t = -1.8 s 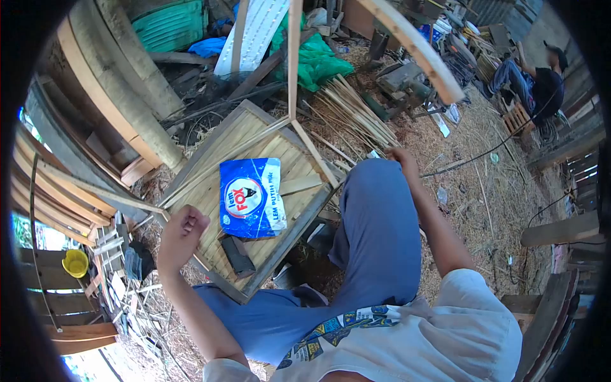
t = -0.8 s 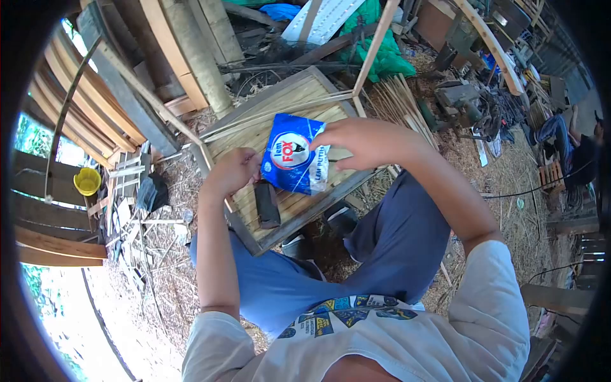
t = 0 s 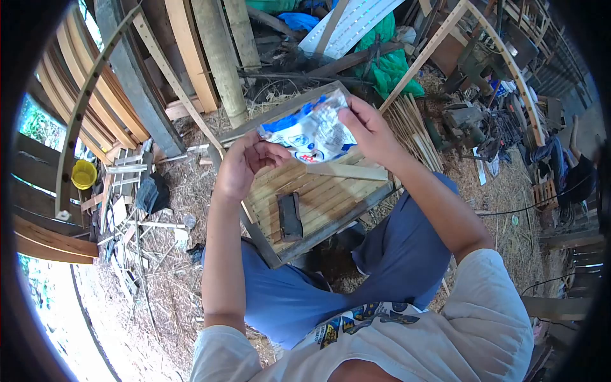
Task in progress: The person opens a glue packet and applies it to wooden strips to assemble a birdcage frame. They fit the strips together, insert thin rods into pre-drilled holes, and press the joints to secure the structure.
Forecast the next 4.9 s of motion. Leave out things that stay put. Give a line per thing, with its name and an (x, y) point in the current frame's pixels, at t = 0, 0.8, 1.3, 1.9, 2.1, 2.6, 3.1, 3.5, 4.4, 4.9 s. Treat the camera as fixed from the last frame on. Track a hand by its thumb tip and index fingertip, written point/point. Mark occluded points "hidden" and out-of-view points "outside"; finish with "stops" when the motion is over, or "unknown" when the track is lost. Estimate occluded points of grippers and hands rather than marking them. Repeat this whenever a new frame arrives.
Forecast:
blue and white glue packet: (310, 131) (337, 147) (322, 154) (310, 164) (314, 165) (285, 165) (292, 149) (298, 142) (290, 156) (294, 157)
left hand: (254, 132)/(274, 144) (300, 144)/(300, 141) (305, 143)/(303, 144) (291, 134)/(305, 134) (289, 135)/(303, 140) (265, 131)/(279, 137) (291, 149)/(289, 144) (297, 147)/(294, 150) (299, 155)/(295, 159) (303, 158)/(297, 162)
right hand: (336, 118)/(329, 119) (341, 116)/(329, 115) (322, 137)/(318, 125) (331, 155)/(319, 138) (332, 147)/(324, 133) (344, 121)/(339, 112) (334, 134)/(325, 124) (324, 150)/(307, 130) (321, 160)/(302, 137) (322, 160)/(302, 142)

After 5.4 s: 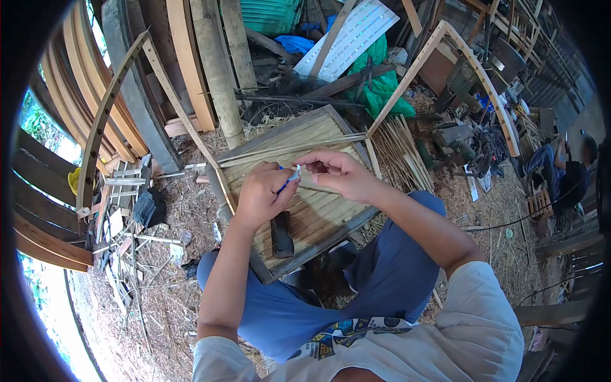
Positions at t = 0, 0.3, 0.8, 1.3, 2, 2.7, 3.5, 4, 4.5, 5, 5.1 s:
left hand: (296, 180)/(291, 183) (293, 180)/(285, 186) (297, 186)/(286, 189) (301, 197)/(300, 157) (204, 170)/(198, 157) (210, 169)/(208, 164) (211, 168)/(209, 164) (211, 169)/(207, 165) (211, 169)/(207, 165) (202, 168)/(201, 163) (198, 167)/(199, 163)
right hand: (313, 181)/(295, 164) (311, 182)/(296, 169) (314, 182)/(301, 178) (359, 138)/(340, 129) (236, 164)/(226, 154) (220, 169)/(215, 160) (234, 180)/(224, 167) (217, 161)/(220, 159) (225, 176)/(219, 163) (221, 171)/(219, 171) (221, 168)/(221, 169)

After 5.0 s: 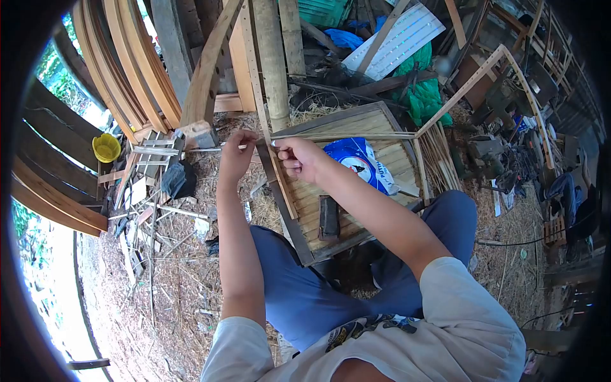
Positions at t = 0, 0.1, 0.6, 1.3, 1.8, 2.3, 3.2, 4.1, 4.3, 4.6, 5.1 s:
left hand: (255, 141)/(255, 137) (250, 141)/(252, 136) (254, 140)/(257, 133) (254, 142)/(259, 138) (256, 144)/(258, 136) (257, 144)/(260, 138) (263, 147)/(261, 140) (265, 145)/(263, 139) (264, 146)/(262, 140) (265, 146)/(262, 140) (330, 157)/(323, 146)
right hand: (278, 147)/(276, 147) (278, 143)/(278, 145) (275, 141)/(276, 151) (280, 153)/(273, 134) (278, 156)/(272, 138) (278, 159)/(273, 141) (276, 151)/(269, 133) (277, 153)/(270, 134) (280, 152)/(272, 134) (297, 153)/(287, 139) (431, 152)/(422, 131)

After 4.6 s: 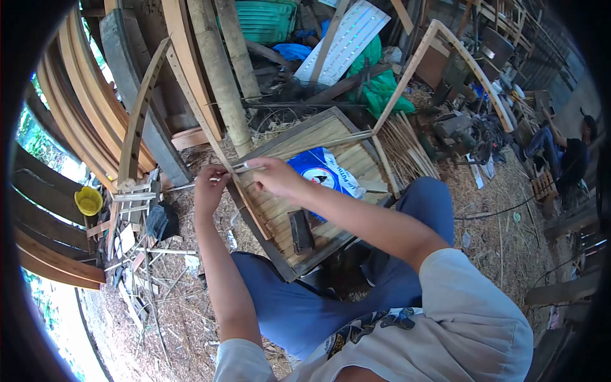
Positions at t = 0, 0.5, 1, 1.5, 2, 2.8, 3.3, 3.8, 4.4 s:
left hand: (228, 176)/(225, 170) (285, 175)/(277, 166) (314, 173)/(299, 146) (314, 172)/(300, 145) (314, 175)/(300, 146) stops
right hand: (256, 178)/(245, 165) (388, 145)/(375, 127) (390, 145)/(374, 124) (388, 159)/(378, 136) (384, 147)/(378, 136) (381, 157)/(377, 130) (377, 155)/(376, 129) (379, 160)/(379, 133) (380, 140)/(382, 142)

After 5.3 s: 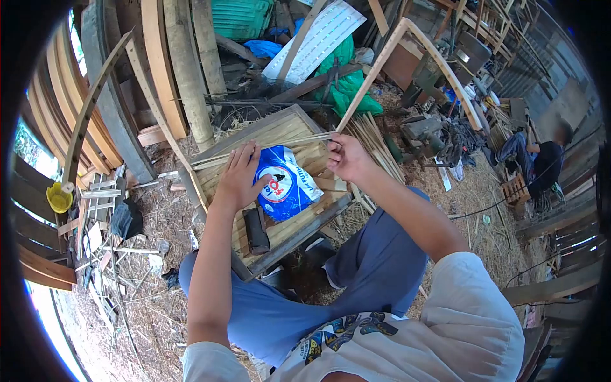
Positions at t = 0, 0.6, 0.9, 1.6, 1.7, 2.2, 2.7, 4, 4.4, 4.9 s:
right hand: (333, 136)/(334, 137) (330, 144)/(335, 124) (327, 154)/(332, 130) (335, 155)/(336, 134) (336, 158)/(336, 141) (340, 156)/(338, 136) (340, 160)/(336, 142) (339, 154)/(336, 141) (342, 131)/(345, 138) (338, 137)/(340, 133)

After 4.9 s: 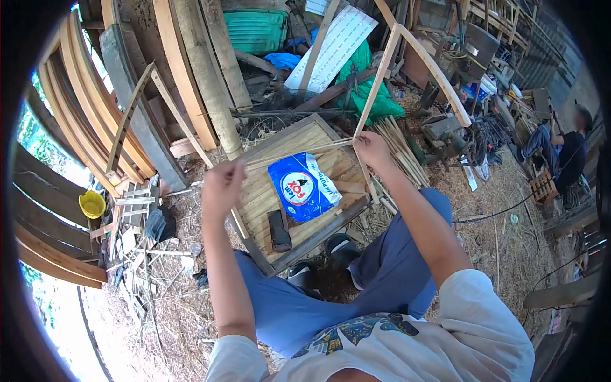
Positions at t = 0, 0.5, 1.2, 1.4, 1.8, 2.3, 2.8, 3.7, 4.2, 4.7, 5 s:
wooden birdcage frame: (291, 152) (286, 156) (285, 155) (286, 155) (287, 154) (277, 133) (274, 124) (243, 40) outside (209, 34) (211, 40)
left hand: (244, 167)/(241, 173) (214, 179)/(209, 171) (214, 175)/(214, 174) (215, 175)/(213, 174) (216, 175)/(214, 173) (197, 166)/(195, 164) (186, 166)/(183, 157) (115, 158)/(118, 117) (59, 166)/(59, 126) (79, 184)/(89, 160) (78, 184)/(95, 177)
right hand: (355, 142)/(358, 138) (357, 140)/(357, 141) (356, 139)/(357, 138) (355, 140)/(357, 138) (354, 142)/(356, 138) (360, 117)/(358, 116) (367, 114)/(364, 108) (420, 63)/(407, 52) (457, 32)/(439, 15) (470, 58)/(445, 49) (467, 63)/(444, 71)

